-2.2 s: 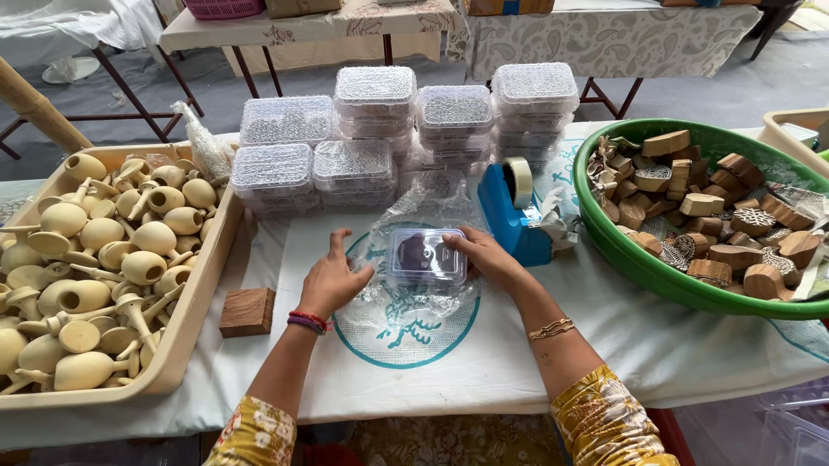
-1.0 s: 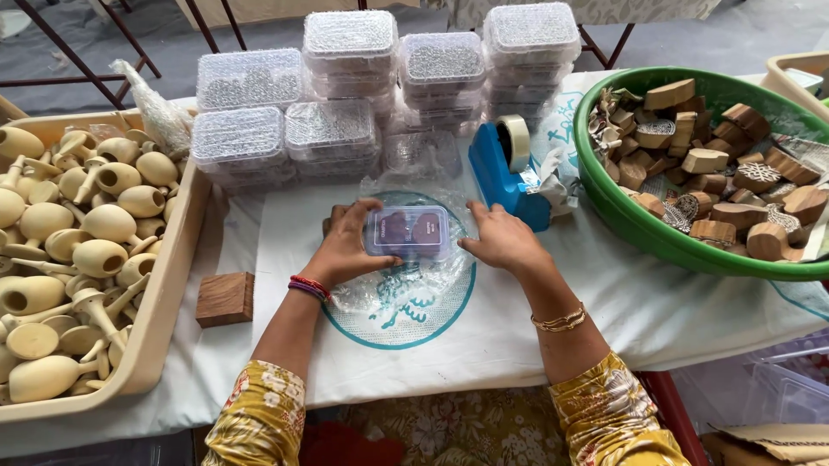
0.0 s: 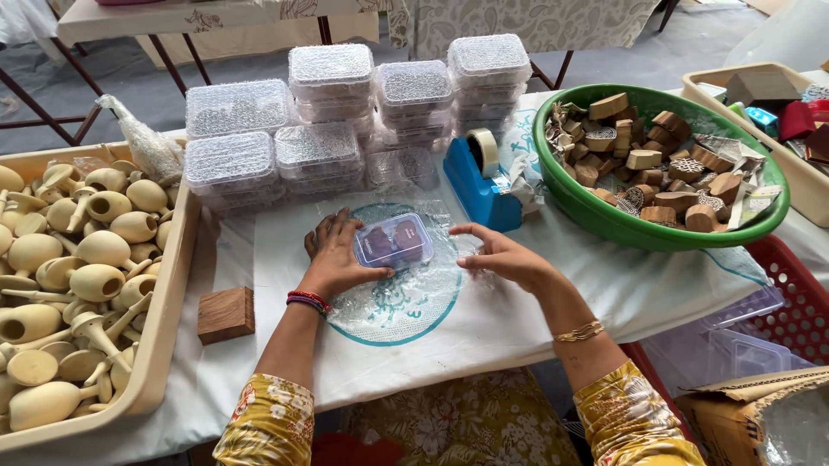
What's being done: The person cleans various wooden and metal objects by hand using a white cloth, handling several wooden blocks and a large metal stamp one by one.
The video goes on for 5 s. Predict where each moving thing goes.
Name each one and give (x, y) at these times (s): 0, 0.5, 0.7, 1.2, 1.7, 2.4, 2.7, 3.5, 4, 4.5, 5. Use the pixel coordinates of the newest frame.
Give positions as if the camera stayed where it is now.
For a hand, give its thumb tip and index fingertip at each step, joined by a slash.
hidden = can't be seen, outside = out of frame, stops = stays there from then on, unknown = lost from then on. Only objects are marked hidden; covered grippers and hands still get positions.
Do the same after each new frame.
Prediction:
small clear plastic box with purple contents: (392, 243) (404, 247) (404, 247) (404, 247) (404, 247) (404, 247) (400, 250) (403, 237) (401, 229) stops
sheet of bubble wrap: (404, 256) (400, 254) (392, 254) (404, 249) (408, 248) (407, 254) (414, 260) (419, 249) stops
left hand: (390, 279)/(362, 227) (348, 243)/(315, 208) (322, 224)/(325, 205) (356, 250)/(328, 212) (352, 221)/(324, 201) (337, 221)/(342, 210) (388, 281)/(384, 210) (388, 258)/(382, 238) (374, 255)/(374, 252) (377, 254)/(377, 253) (376, 254)/(381, 253)
right hand: (458, 264)/(449, 234) (416, 212)/(427, 173) (417, 202)/(425, 192) (426, 195)/(428, 191) (429, 197)/(428, 193) (431, 223)/(418, 208) (439, 269)/(420, 230) (429, 236)/(438, 223) (436, 235)/(434, 225) (441, 244)/(434, 236) (396, 240)/(385, 208)

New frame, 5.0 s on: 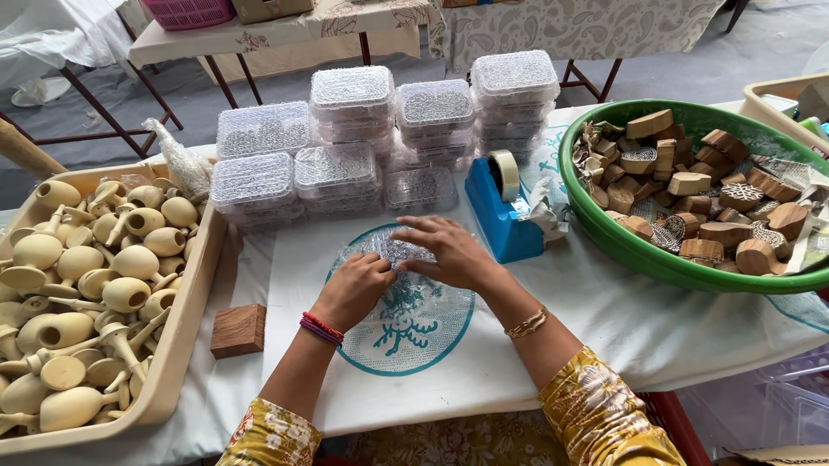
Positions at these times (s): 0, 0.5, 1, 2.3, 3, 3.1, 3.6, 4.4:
sheet of bubble wrap: (412, 280) (408, 281) (402, 278) (403, 271) (407, 271) (408, 272) (407, 268) (422, 263)
left hand: (383, 281)/(388, 280) (403, 271)/(397, 261) (396, 282)/(385, 259) (396, 288)/(377, 274) (376, 279)/(394, 262) (385, 276)/(386, 272) (405, 275)/(385, 277) (404, 276)/(394, 238)
right hand: (401, 270)/(392, 237) (412, 271)/(398, 249) (418, 271)/(400, 245) (428, 270)/(437, 264) (441, 272)/(419, 257) (435, 269)/(426, 265) (431, 281)/(436, 274) (524, 187)/(535, 194)

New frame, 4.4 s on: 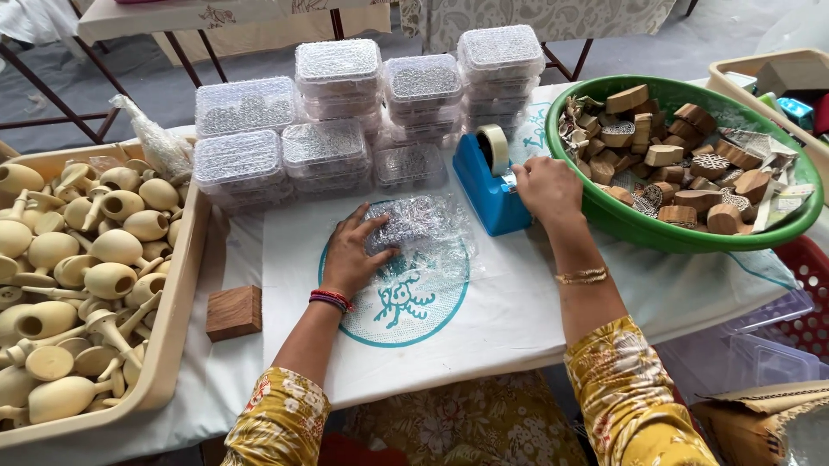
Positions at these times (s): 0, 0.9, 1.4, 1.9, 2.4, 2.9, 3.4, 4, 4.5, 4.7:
sheet of bubble wrap: (417, 241) (416, 236) (417, 238) (415, 239) (415, 239) (415, 241) (404, 241) (407, 233) (410, 228) (403, 226)
crumpled white paper scrap: (534, 185) (538, 194) hidden hidden hidden hidden (548, 218) stops
left hand: (399, 254)/(387, 217) (398, 255)/(386, 218) (397, 256)/(385, 218) (397, 257)/(385, 219) (396, 256)/(385, 219) (401, 264)/(385, 220) (401, 267)/(384, 219) (390, 241)/(391, 209) stops
right hand: (516, 163)/(525, 171) (541, 185)/(540, 170) (514, 177)/(520, 178) (516, 166)/(513, 166) (522, 199)/(543, 180) (515, 221)/(522, 206) (426, 258)/(398, 203) (424, 229)/(422, 205) (452, 202)/(457, 189) (417, 225)/(421, 212)

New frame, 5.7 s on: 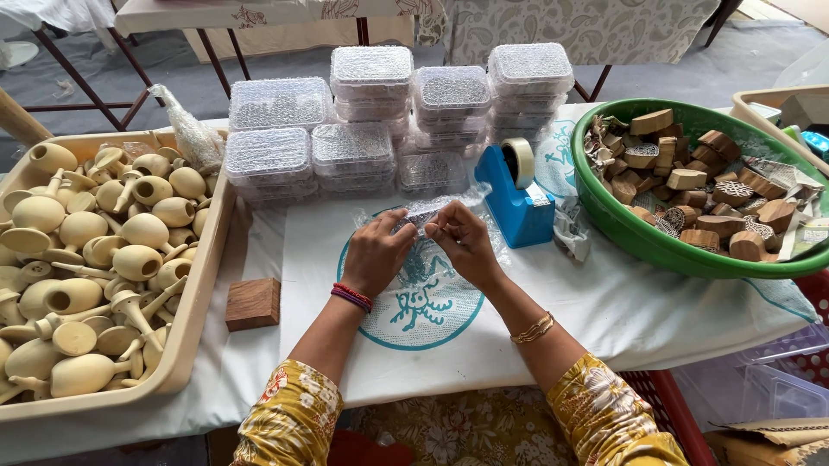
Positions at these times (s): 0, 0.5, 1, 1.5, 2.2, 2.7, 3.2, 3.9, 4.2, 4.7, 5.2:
small clear plastic box with purple contents: (426, 215) (430, 215) (432, 216) (432, 217) (424, 229) (425, 231) (418, 234) stops
sheet of bubble wrap: (427, 225) (430, 226) (432, 225) (433, 224) (424, 235) (425, 233) (415, 236) (412, 230) (413, 230) (406, 233) (404, 234)
left hand: (414, 238)/(409, 233) (415, 238)/(411, 232) (413, 238)/(410, 229) (412, 238)/(407, 234) (407, 251)/(402, 248) (405, 264)/(382, 273) (391, 272)/(384, 260) (375, 223)/(375, 230) (377, 225)/(376, 232) (336, 220)/(348, 231) (355, 250)/(353, 258)
right hand: (429, 229)/(440, 229) (437, 225)/(454, 234) (436, 231)/(454, 241) (438, 232)/(462, 233) (445, 257)/(448, 221) (453, 307)/(452, 286) (446, 218)/(452, 221) (447, 225)/(446, 228) (445, 218)/(450, 227) (429, 232)/(431, 220) (432, 263)/(428, 230)

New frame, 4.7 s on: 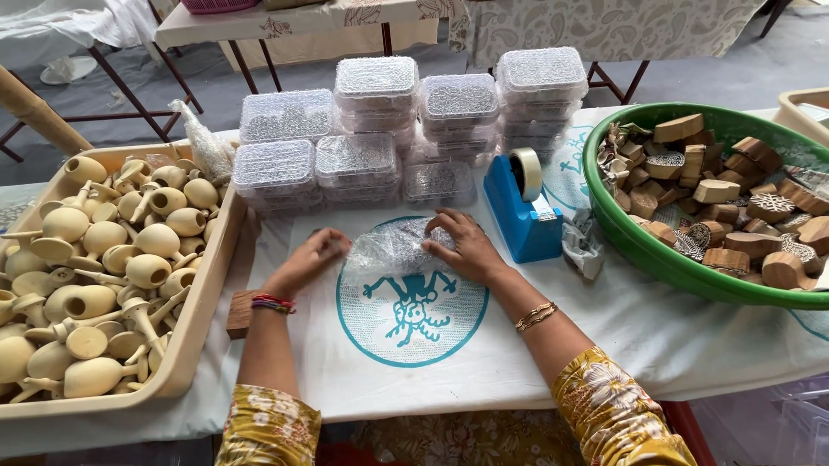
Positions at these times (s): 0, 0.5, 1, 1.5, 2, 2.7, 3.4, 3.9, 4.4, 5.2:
sheet of bubble wrap: (402, 245) (400, 246) (394, 246) (398, 245) (416, 244) (427, 247) (435, 246) (435, 245) (434, 243) (441, 245)
left hand: (332, 231)/(345, 241) (351, 260)/(352, 267) (365, 240)/(363, 244) (363, 240)/(355, 233) (416, 251)/(415, 244) (412, 244)/(400, 242) (413, 244)/(401, 244) (412, 242)/(400, 242) (412, 243)/(401, 244) (415, 245)/(407, 222)
right hand: (423, 244)/(428, 232) (424, 276)/(423, 242) (424, 250)/(435, 250) (429, 242)/(442, 246) (430, 242)/(442, 246) (459, 284)/(459, 226) (472, 235)/(476, 231) (469, 277)/(459, 242) (469, 243)/(480, 240) (550, 211)/(561, 212)

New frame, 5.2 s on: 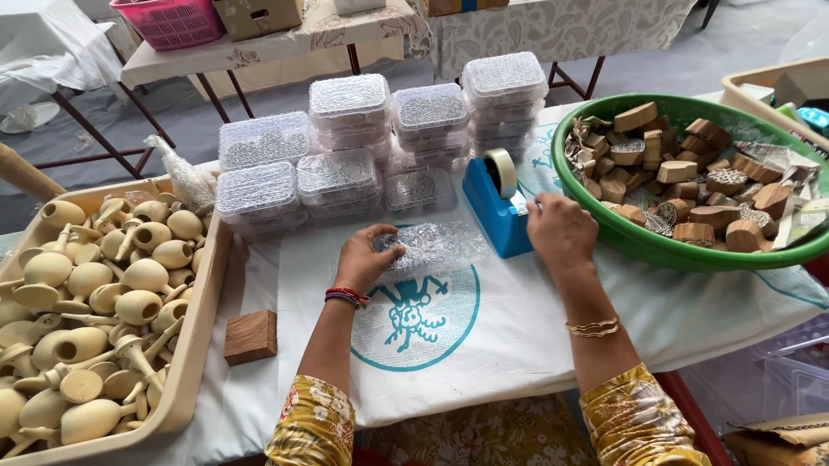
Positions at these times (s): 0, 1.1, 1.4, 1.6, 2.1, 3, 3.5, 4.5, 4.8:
small clear plastic box with purple contents: (414, 247) (412, 246) (411, 248) (406, 249) (402, 249) (411, 247) (398, 248) (398, 256) (405, 252)
sheet of bubble wrap: (430, 247) (429, 246) (426, 247) (410, 249) (402, 249) (411, 247) (393, 249) (407, 266) (403, 256)
left hand: (405, 250)/(394, 229) (403, 245)/(388, 242) (402, 245)/(391, 246) (403, 246)/(392, 246) (398, 243)/(391, 246) (411, 248)/(395, 242) (367, 240)/(322, 218) (372, 233)/(353, 222) (325, 205)/(311, 192)
right hand: (528, 203)/(539, 203) (532, 220)/(534, 222) (500, 240)/(495, 236) (428, 246)/(426, 241) (406, 250)/(406, 234) (416, 239)/(435, 226) (405, 247)/(415, 212) (398, 263)/(398, 233) (401, 264)/(398, 230)

